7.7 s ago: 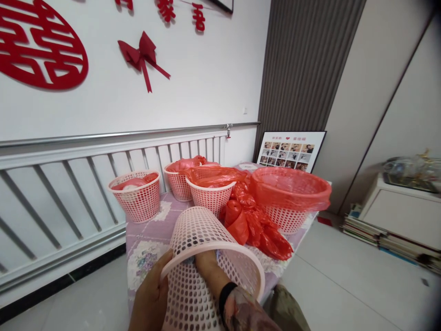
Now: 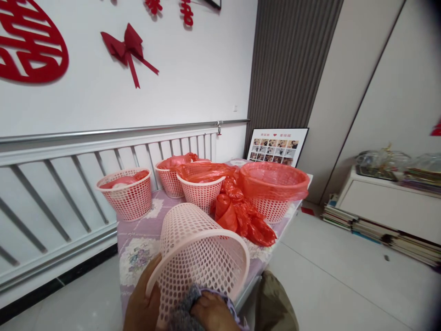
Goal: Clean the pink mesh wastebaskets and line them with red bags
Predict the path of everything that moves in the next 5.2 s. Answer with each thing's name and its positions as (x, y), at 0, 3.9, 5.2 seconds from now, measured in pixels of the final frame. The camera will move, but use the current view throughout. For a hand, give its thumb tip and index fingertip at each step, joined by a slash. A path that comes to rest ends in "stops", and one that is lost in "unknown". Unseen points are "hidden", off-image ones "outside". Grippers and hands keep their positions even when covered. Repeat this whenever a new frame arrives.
empty pink mesh wastebasket: (196, 258) (190, 261) (187, 259)
gray-blue cleaning cloth: (195, 307) (192, 309) (178, 264)
left hand: (154, 280)/(159, 257) (147, 274)/(146, 253) (146, 273)/(151, 253)
right hand: (195, 324)/(191, 319) (187, 327)/(184, 321) (180, 270)/(173, 263)

